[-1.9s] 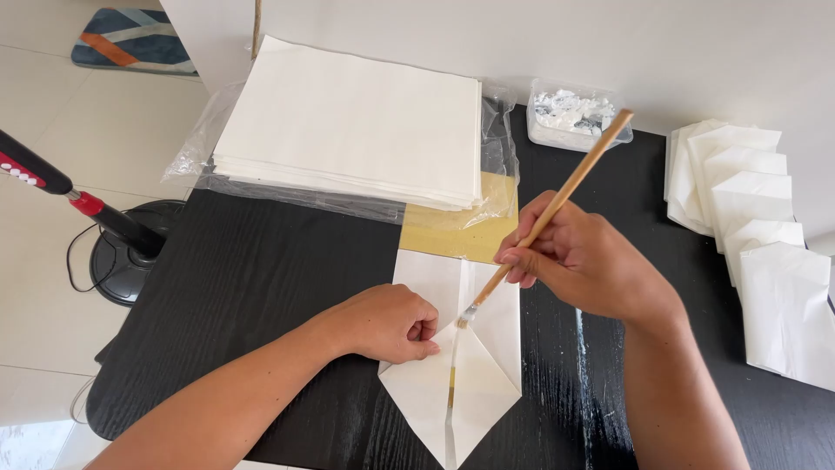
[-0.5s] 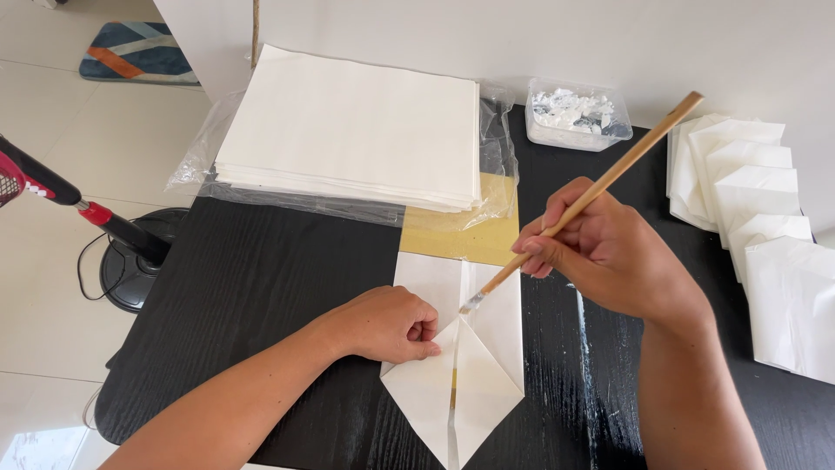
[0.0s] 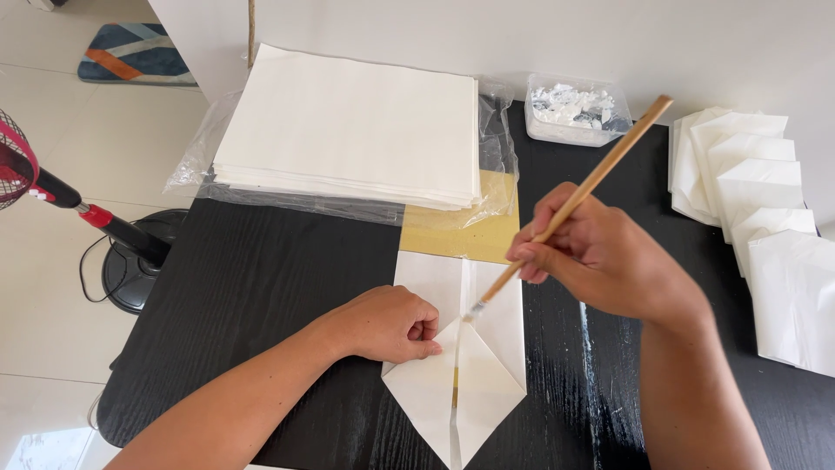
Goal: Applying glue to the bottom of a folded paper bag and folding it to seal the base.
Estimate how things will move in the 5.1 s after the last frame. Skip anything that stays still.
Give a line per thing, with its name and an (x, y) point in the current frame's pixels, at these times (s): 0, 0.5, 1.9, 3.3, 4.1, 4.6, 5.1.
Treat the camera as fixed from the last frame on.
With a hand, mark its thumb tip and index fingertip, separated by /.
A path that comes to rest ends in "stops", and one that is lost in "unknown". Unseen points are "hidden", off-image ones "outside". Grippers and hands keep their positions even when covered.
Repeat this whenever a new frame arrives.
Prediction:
wooden glue brush: (569, 209) (538, 226) (524, 243) (547, 249) (525, 251) (511, 247) (513, 258)
left hand: (435, 352)/(419, 348) (435, 354)/(419, 349) (436, 352)/(419, 348) (431, 352)/(416, 349) (405, 364)/(398, 354) (408, 381)/(378, 360) outside/(398, 437)
right hand: (528, 253)/(539, 237) (501, 272)/(516, 266) (495, 287)/(508, 277) (512, 300)/(516, 299) (488, 300)/(494, 294) (477, 292)/(489, 284) (486, 305)/(497, 294)

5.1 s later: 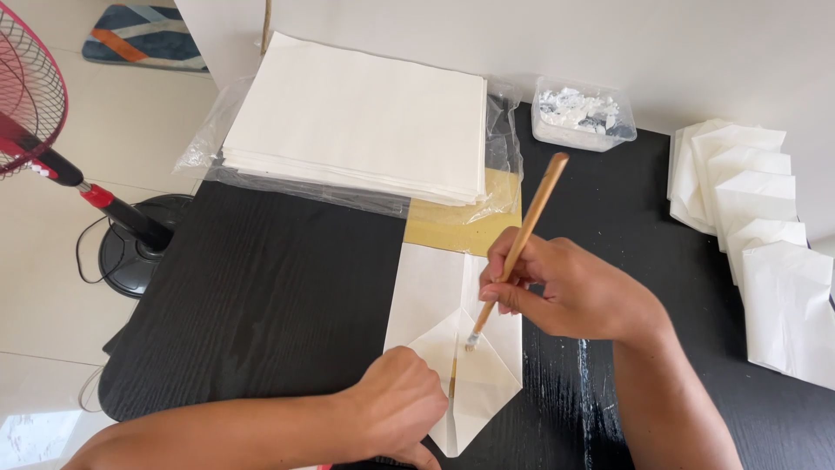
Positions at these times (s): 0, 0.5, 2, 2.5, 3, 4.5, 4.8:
wooden glue brush: (517, 249) (571, 228) (585, 392) (619, 413) (543, 439) (447, 423) (483, 426)
left hand: outside/(395, 422) outside/(406, 418) (463, 255)/(463, 318) (463, 255)/(463, 320) (464, 252)/(465, 320) (464, 254)/(467, 323) (461, 244)/(467, 323)
right hand: (489, 294)/(500, 284) (515, 274)/(525, 283) (547, 378)/(557, 374) (568, 384)/(578, 383) (544, 452)/(549, 440) (441, 444)/(436, 429) (469, 442)/(471, 424)

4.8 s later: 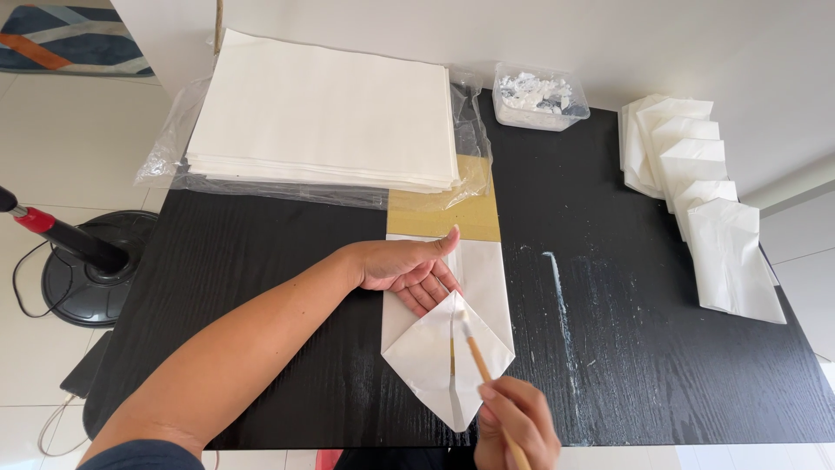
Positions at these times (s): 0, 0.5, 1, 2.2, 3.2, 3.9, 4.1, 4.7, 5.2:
wooden glue brush: (494, 393) (470, 394) (478, 399) (553, 384) (560, 385) (623, 363) (635, 354) (636, 347) (638, 354)
left hand: (455, 227)/(463, 304) (449, 216)/(464, 301) (445, 211)/(464, 298) (438, 204)/(465, 280) (443, 210)/(469, 285) (440, 208)/(469, 283) stops
right hand: (484, 409)/(482, 393) (471, 416)/(464, 400) (482, 422)/(473, 402) (546, 380)/(541, 364) (540, 376)/(533, 359) (590, 348)/(584, 338) (567, 333)/(564, 326) (568, 331)/(566, 329) (574, 336)/(571, 331)

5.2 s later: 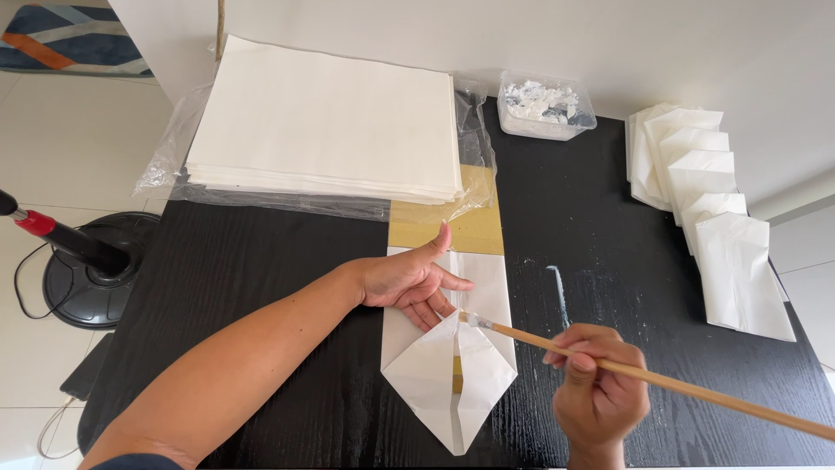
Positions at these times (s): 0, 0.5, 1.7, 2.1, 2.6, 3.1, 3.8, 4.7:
wooden glue brush: (647, 377) (641, 397) (626, 419) (622, 425) (601, 406) (648, 399) (591, 394) (499, 419)
right hand: (581, 357)/(578, 350) (597, 379)/(595, 371) (602, 401)/(599, 396) (594, 402)/(589, 401) (551, 387)/(544, 381) (602, 374)/(598, 371) (553, 378)/(549, 371) (489, 446)/(490, 432)

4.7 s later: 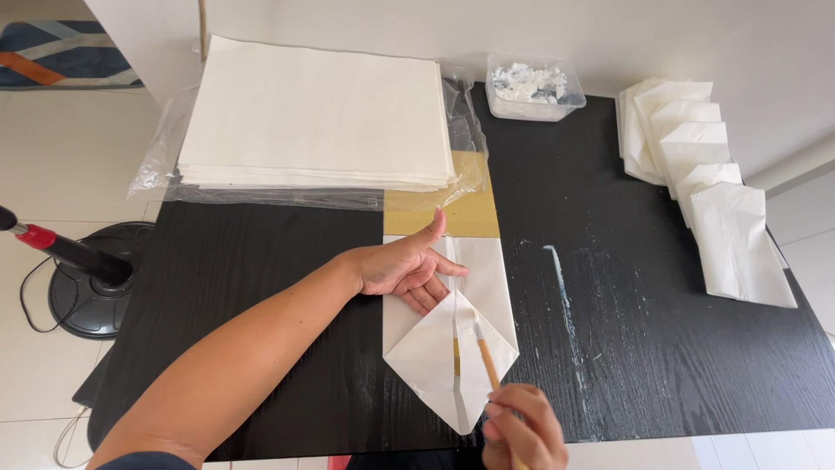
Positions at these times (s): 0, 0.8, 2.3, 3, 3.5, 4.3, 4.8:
wooden glue brush: (500, 396) (612, 394) (488, 390) (509, 388) (660, 127) (572, 111) (572, 111)
left hand: (437, 206)/(468, 277) (433, 205)/(467, 275) (427, 203)/(467, 276) (428, 202)/(470, 276) (436, 304)/(464, 279) (429, 352)/(423, 270) (425, 349)/(426, 271)
right hand: (490, 422)/(491, 409) (570, 370)/(565, 360) (487, 411)/(485, 393) (501, 396)/(499, 378) (635, 112)/(636, 106) (517, 315)/(509, 270) (478, 347)/(466, 314)

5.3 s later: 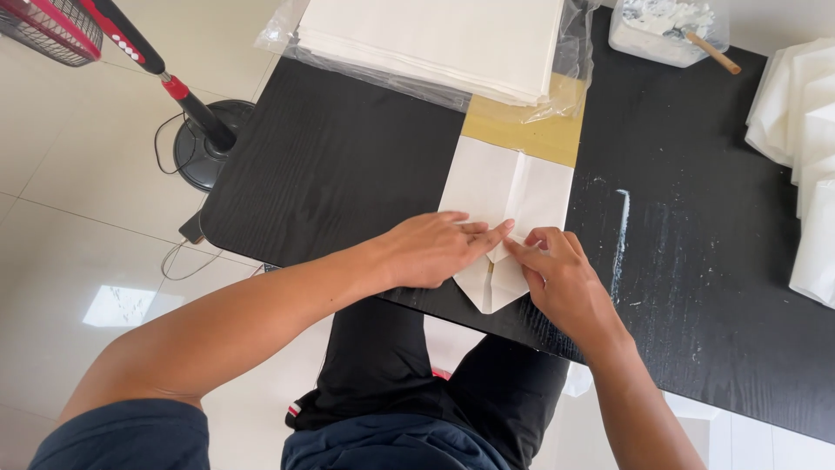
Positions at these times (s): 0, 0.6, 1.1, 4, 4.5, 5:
wooden glue brush: (702, 44) (702, 44) (702, 44) (736, 21) (763, 16) outside
folded white paper bag: (502, 225) (499, 227) (490, 237) hidden hidden (496, 244)
left hand: (454, 254)/(507, 228) (472, 320)/(505, 247) (473, 294)/(485, 238) unknown
right hand: (524, 265)/(507, 248) (528, 283)/(499, 261) (484, 316)/(485, 281) (757, 3)/(744, 13) outside/(787, 10) outside

